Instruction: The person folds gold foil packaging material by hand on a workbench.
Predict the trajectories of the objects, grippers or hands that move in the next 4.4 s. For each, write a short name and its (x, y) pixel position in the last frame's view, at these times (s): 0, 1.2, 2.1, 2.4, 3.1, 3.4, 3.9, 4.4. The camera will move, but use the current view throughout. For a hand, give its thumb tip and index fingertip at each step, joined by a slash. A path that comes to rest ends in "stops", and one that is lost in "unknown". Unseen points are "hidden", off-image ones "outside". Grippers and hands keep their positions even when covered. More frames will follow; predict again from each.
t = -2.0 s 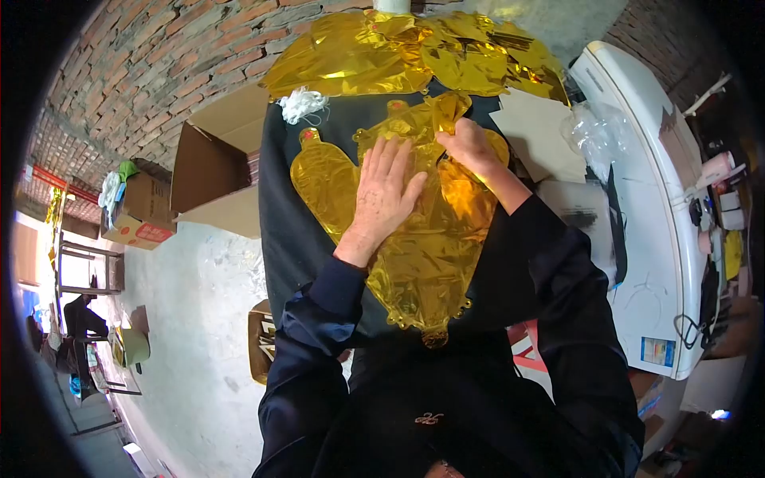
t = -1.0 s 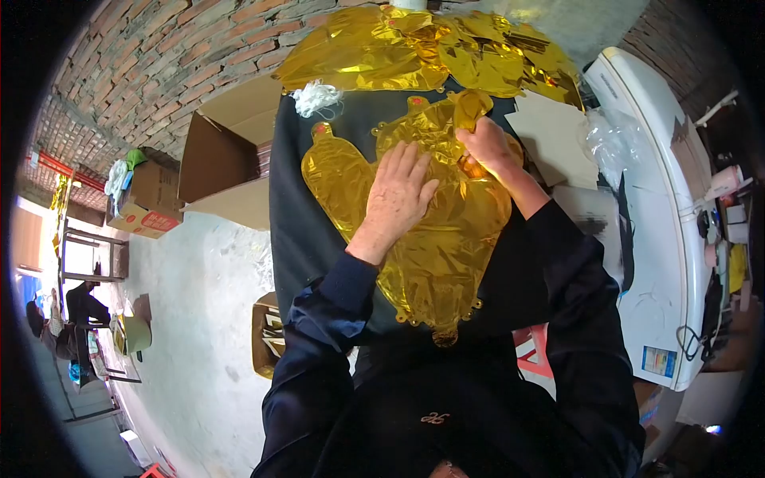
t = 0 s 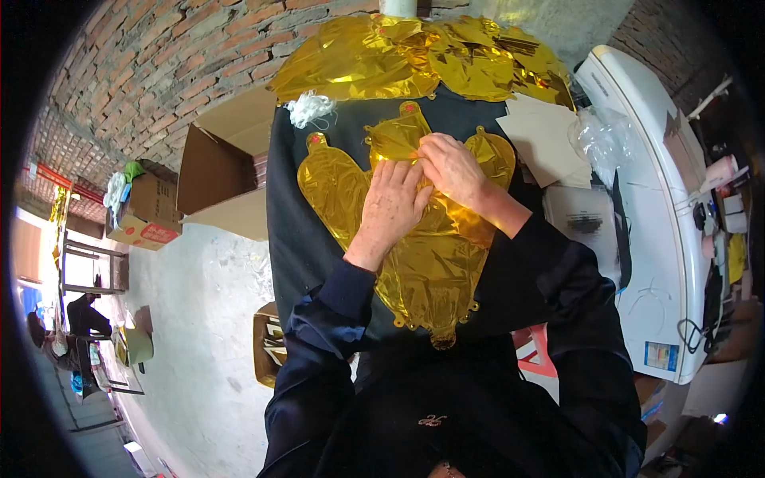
left hand: (429, 187)/(420, 164) (414, 152)/(410, 130) (415, 157)/(412, 131) (415, 156)/(412, 131) (416, 158)/(412, 131) (416, 159)/(413, 132) (416, 158)/(413, 132) (416, 155)/(412, 124)
right hand: (423, 161)/(424, 152) (424, 176)/(425, 161) (430, 132)/(420, 122) (435, 141)/(431, 136) (441, 158)/(436, 152) (430, 131)/(425, 127) (456, 182)/(451, 175) (449, 189)/(441, 170)

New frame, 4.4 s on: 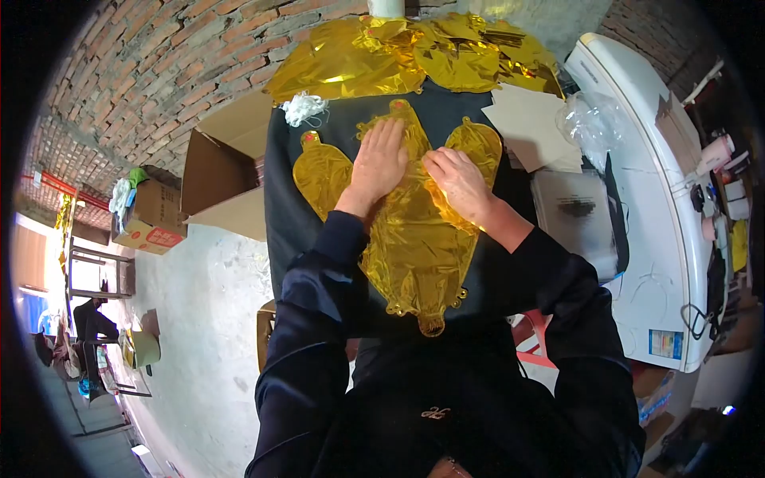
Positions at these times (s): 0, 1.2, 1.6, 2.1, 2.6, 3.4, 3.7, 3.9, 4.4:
left hand: (403, 146)/(399, 118) (406, 178)/(408, 161) (406, 178)/(408, 161) (405, 179)/(407, 161) (405, 183)/(405, 168) (395, 186)/(396, 170) (390, 170)/(390, 148) (370, 141)/(360, 129) (370, 173)/(362, 145)
right hand: (436, 177)/(428, 160) (491, 185)/(504, 156) (483, 165)/(501, 135) (418, 166)/(430, 136) (449, 179)/(443, 155) (430, 198)/(426, 173) stops

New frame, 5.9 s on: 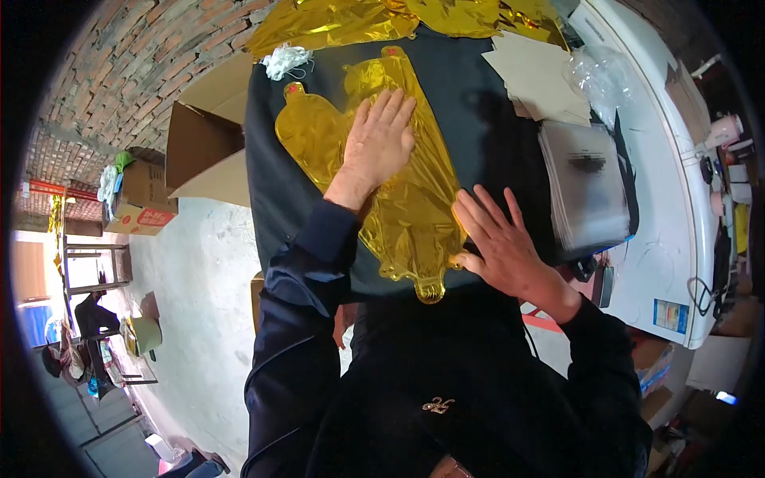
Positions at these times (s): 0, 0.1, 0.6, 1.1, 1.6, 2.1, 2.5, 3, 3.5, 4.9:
left hand: (408, 127)/(411, 98) (408, 128)/(410, 98) (407, 129)/(410, 97) (408, 129)/(410, 98) (407, 130)/(411, 98) (407, 128)/(411, 97) (408, 129)/(412, 98) (410, 128)/(407, 96) (324, 122)/(305, 88) (376, 143)/(366, 112)
right hand: (458, 258)/(460, 206) (463, 244)/(465, 214) (426, 104)/(420, 101) (416, 76)/(413, 77) (435, 115)/(432, 111) (469, 220)/(465, 213) (451, 162)/(439, 145) (419, 130)/(411, 104) (419, 138)/(403, 115) (420, 138)/(397, 116)

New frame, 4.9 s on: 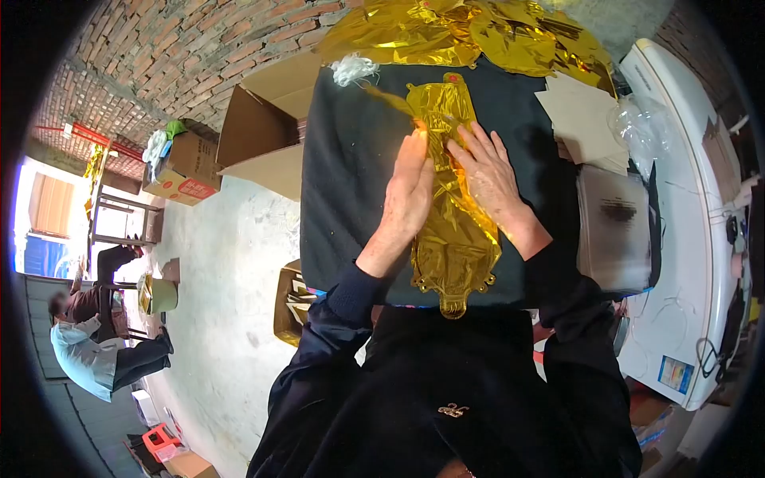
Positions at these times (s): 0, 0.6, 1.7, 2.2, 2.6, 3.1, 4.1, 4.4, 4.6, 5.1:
left hand: (429, 163)/(423, 133) (461, 170)/(442, 137) (442, 171)/(441, 143) (426, 162)/(423, 130) (421, 160)/(408, 128) (422, 159)/(409, 129) (429, 210)/(437, 176) (447, 174)/(453, 140) (445, 150)/(450, 120) (446, 151)/(456, 122)

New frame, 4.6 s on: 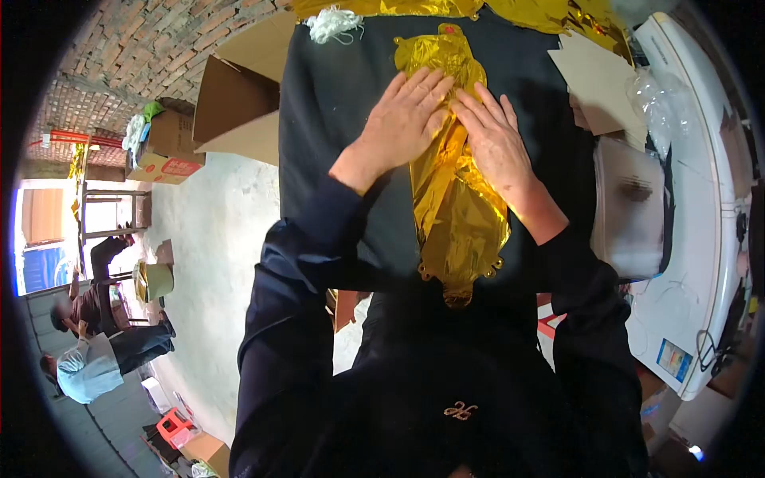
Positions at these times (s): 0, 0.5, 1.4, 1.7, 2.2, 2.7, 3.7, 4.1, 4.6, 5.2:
right hand: (477, 130)/(457, 101) (470, 130)/(456, 100) (431, 221)/(413, 201) (434, 250)/(418, 226) (463, 195)/(440, 170) (443, 257)/(422, 242) (485, 232)/(475, 210) (510, 241)/(501, 214) (520, 217)/(524, 181) (505, 185)/(515, 205)

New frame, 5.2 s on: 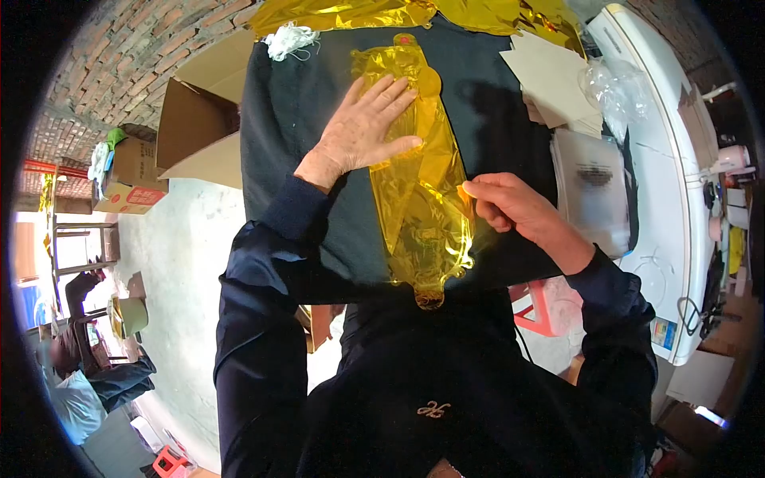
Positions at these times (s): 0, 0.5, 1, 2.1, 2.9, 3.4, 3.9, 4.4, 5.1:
gold foil balloon: (415, 161) (416, 161) (416, 163) (432, 211) stops
right hand: (465, 184)/(477, 203) (453, 176)/(469, 196) (468, 185)/(472, 174) (470, 239)/(453, 225) (456, 218)/(444, 200) stops

